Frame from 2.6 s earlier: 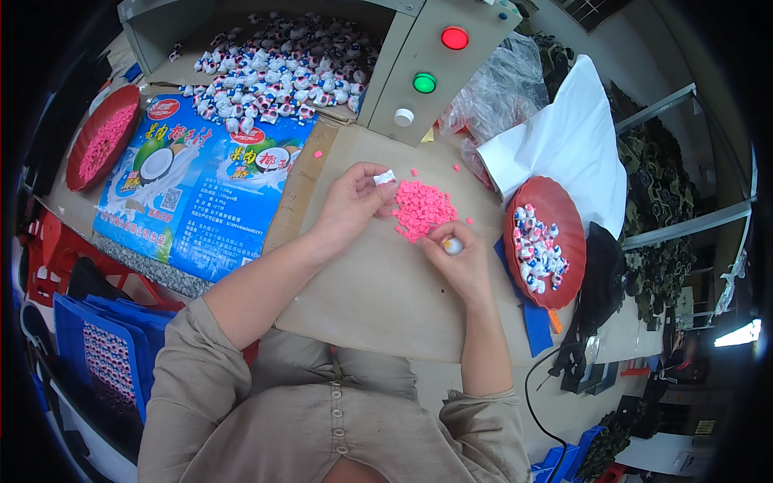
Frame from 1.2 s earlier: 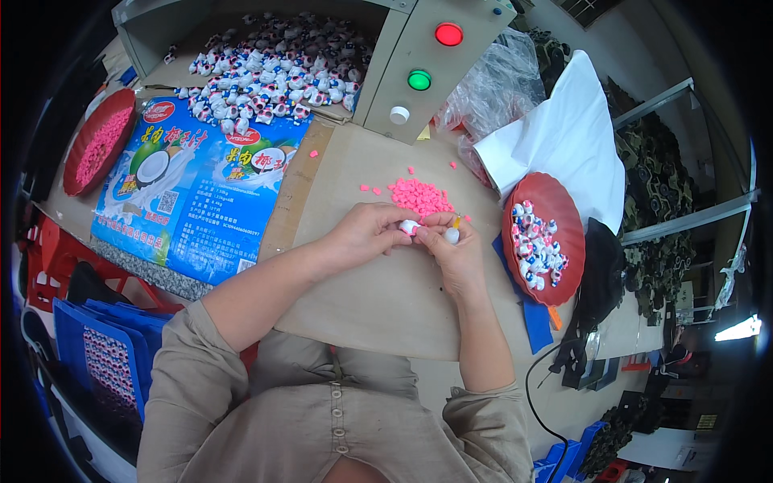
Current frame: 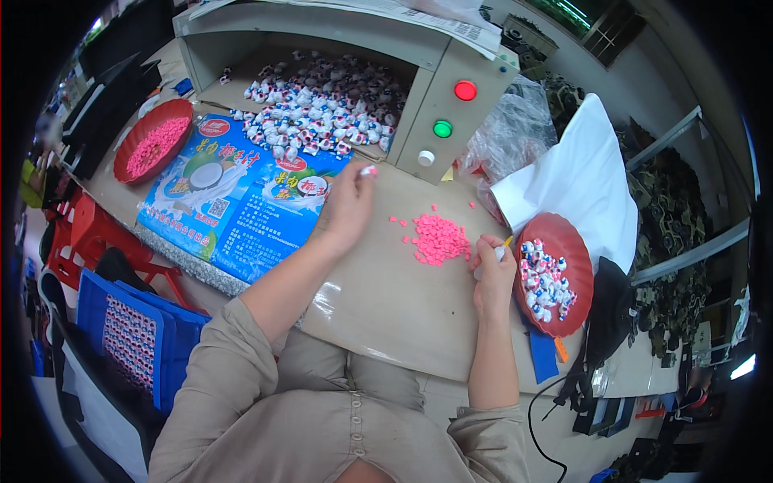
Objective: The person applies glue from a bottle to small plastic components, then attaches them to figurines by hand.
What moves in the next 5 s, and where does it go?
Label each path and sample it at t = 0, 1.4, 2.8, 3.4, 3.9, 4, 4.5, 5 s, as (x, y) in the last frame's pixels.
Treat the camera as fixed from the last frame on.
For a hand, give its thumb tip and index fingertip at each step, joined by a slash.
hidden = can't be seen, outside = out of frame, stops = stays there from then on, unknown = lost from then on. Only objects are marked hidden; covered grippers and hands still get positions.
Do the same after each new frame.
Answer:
glue bottle with orange nozzle: (496, 254) (496, 253) (484, 243) (487, 249) (472, 259) stops
small white figurine: (367, 171) hidden hidden (403, 238) stops
bunch of white and blue figurines: hidden (332, 163) (396, 191) stops
small white figurine: hidden hidden (413, 267) (424, 237) stops
left hand: (371, 177)/(368, 170) (307, 132)/(309, 131) (401, 267)/(421, 256) (429, 254)/(430, 239) (426, 259)/(423, 239) stops
right hand: (478, 245)/(479, 241) (481, 245)/(481, 244) (489, 242)/(485, 236) (501, 248)/(496, 240) (473, 259)/(478, 252) (473, 259)/(477, 253) (469, 258)/(474, 251) (465, 260)/(475, 253)

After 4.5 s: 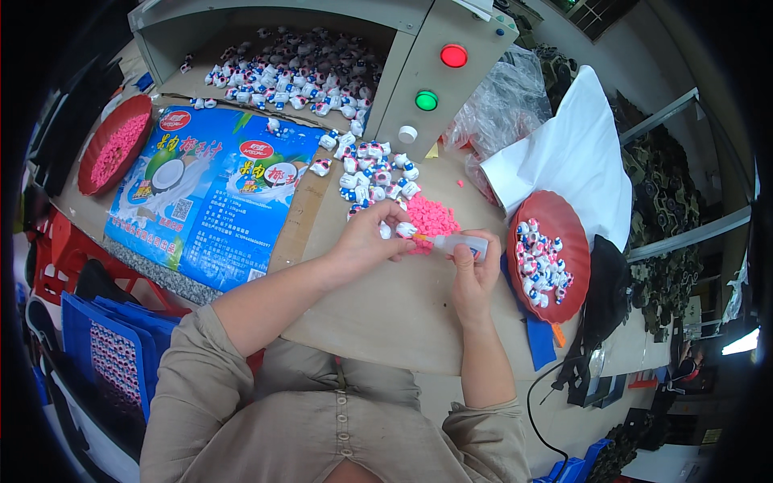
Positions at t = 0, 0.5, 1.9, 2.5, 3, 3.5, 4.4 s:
glue bottle with orange nozzle: (463, 245) (461, 247) (455, 240) (431, 257) (458, 250) (452, 250) (443, 250)
small white figurine: (385, 229) (385, 228) (372, 215) (370, 211) (386, 239) (387, 244) (382, 236)
small white figurine: (406, 229) (404, 227) (399, 207) (397, 204) (413, 239) (412, 244) (406, 238)
left hand: (413, 248)/(410, 226) (414, 247)/(405, 226) (406, 225)/(409, 202) (404, 218)/(406, 196) (412, 250)/(420, 230) (407, 257)/(421, 237) (410, 245)/(414, 238)
right hand: (461, 246)/(466, 237) (456, 248)/(467, 239) (449, 246)/(454, 231) (417, 258)/(421, 249) (427, 251)/(430, 245) (422, 251)/(426, 245) (418, 248)/(418, 244)

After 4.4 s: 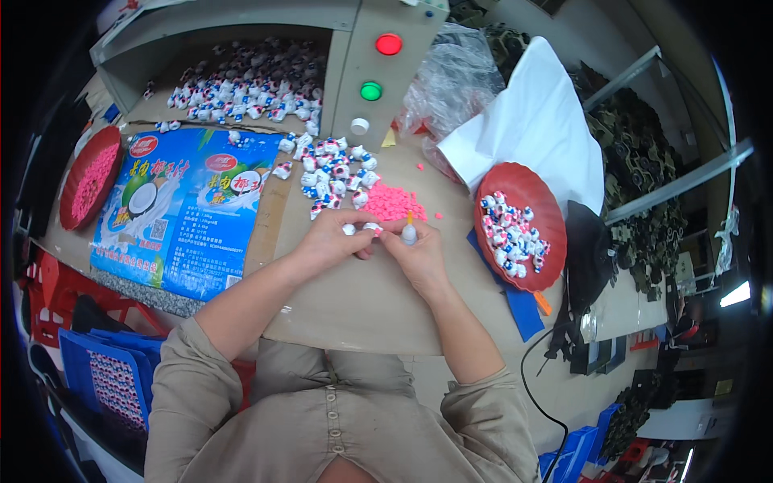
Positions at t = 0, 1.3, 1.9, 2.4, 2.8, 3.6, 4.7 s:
glue bottle with orange nozzle: (409, 234) (443, 210) (437, 225) (428, 227) (428, 227) (429, 228) (439, 222)
small white figurine: hidden (327, 216) (371, 216) stops
left hand: (377, 234)/(381, 227) (312, 223)/(324, 205) (378, 229)/(382, 210) stops
right hand: (385, 236)/(384, 232) (446, 208)/(442, 203) (437, 223)/(442, 215) (429, 227)/(433, 217) (425, 227)/(430, 218) (423, 228)/(431, 218) (435, 222)/(443, 214)

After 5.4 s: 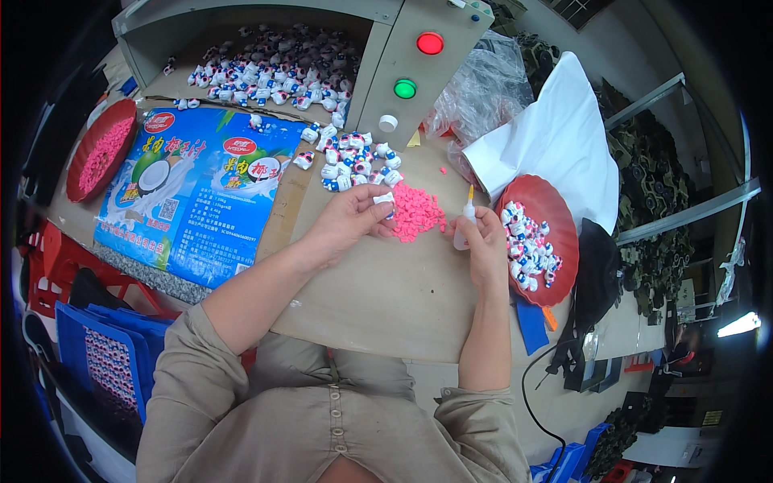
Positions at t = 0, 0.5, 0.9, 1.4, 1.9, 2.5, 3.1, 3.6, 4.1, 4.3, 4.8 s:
glue bottle with orange nozzle: (465, 226) (459, 233) (460, 234) (460, 229) (439, 234) (440, 232) (434, 236) (441, 225) (462, 220) (457, 226) (450, 232)
small white figurine: (383, 198) (391, 205) (394, 210) (400, 221) (403, 231) (404, 226) (398, 227) (382, 222) (366, 218) stops
tiny pink plastic piece: hidden hidden hidden (432, 227) (408, 237) (411, 227) (404, 233) hidden hidden hidden hidden
left hand: (389, 206)/(394, 194) (397, 219)/(404, 204) (400, 221)/(407, 208) (402, 234)/(411, 217) (401, 243)/(415, 223) (406, 238)/(416, 220) (398, 236)/(411, 226) (361, 199)/(359, 190) (396, 233)/(400, 215) (397, 235)/(400, 219) (395, 231)/(396, 214)
right hand: (460, 220)/(459, 215) (448, 232)/(454, 225) (446, 237)/(451, 231) (433, 232)/(437, 229) (413, 238)/(420, 233) (413, 232)/(415, 231) (410, 238)/(410, 234) (448, 218)/(441, 209) (469, 219)/(466, 209) (461, 225)/(461, 216) (451, 231)/(452, 221)

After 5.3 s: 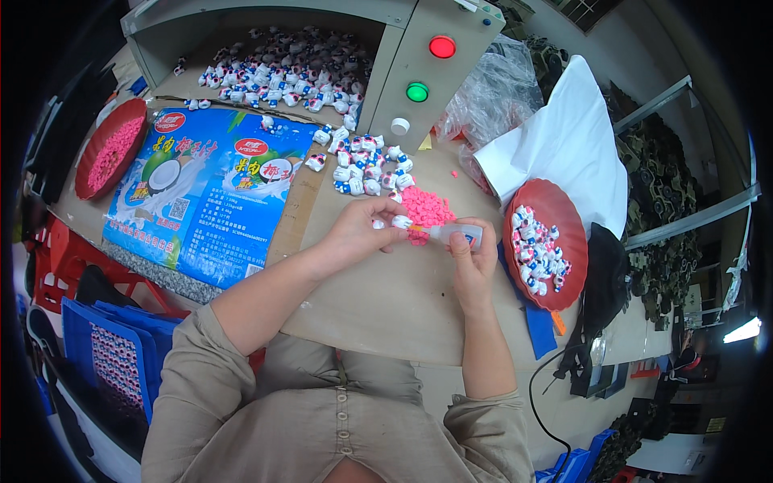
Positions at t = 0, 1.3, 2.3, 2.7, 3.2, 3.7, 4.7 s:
glue bottle with orange nozzle: hidden (479, 226) (457, 233) (466, 230) (449, 233) (447, 235) (435, 210)
small white figurine: (378, 222) (378, 220) (379, 221) (383, 230) (387, 236) (385, 229) (517, 247)
small white figurine: (401, 221) (399, 218) (404, 214) (410, 224) (410, 230) (411, 227) (523, 239)
tiny pink plastic piece: hidden hidden hidden (436, 226) (416, 235) (414, 232) hidden
left hand: (408, 235)/(407, 219) (407, 231)/(407, 213) (408, 228)/(411, 211) (408, 238)/(417, 219) (406, 242)/(419, 223) (410, 234)/(419, 224) (537, 226)/(539, 233)

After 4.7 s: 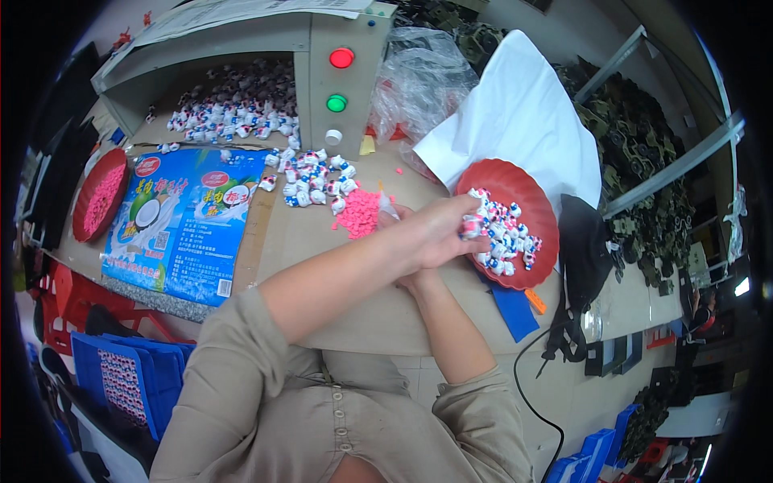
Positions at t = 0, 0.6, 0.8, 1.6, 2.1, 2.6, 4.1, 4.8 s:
glue bottle with orange nozzle: (388, 209) (416, 206) (426, 205) (409, 222) (407, 223) (407, 224) (409, 228) (443, 230)
left hand: (484, 205)/(490, 212) (336, 213)/(351, 203) (344, 218)/(354, 203) (361, 229)/(364, 212) (361, 230)/(365, 214) (361, 229)/(362, 215) (347, 210)/(349, 196) (351, 214)/(354, 201)
right hand: (403, 218)/(392, 211) (426, 202)/(423, 199) (433, 204)/(429, 199) (408, 222)/(412, 214) (405, 222)/(410, 214) (401, 224)/(411, 216) (407, 228)/(409, 210) (420, 233)/(422, 231)

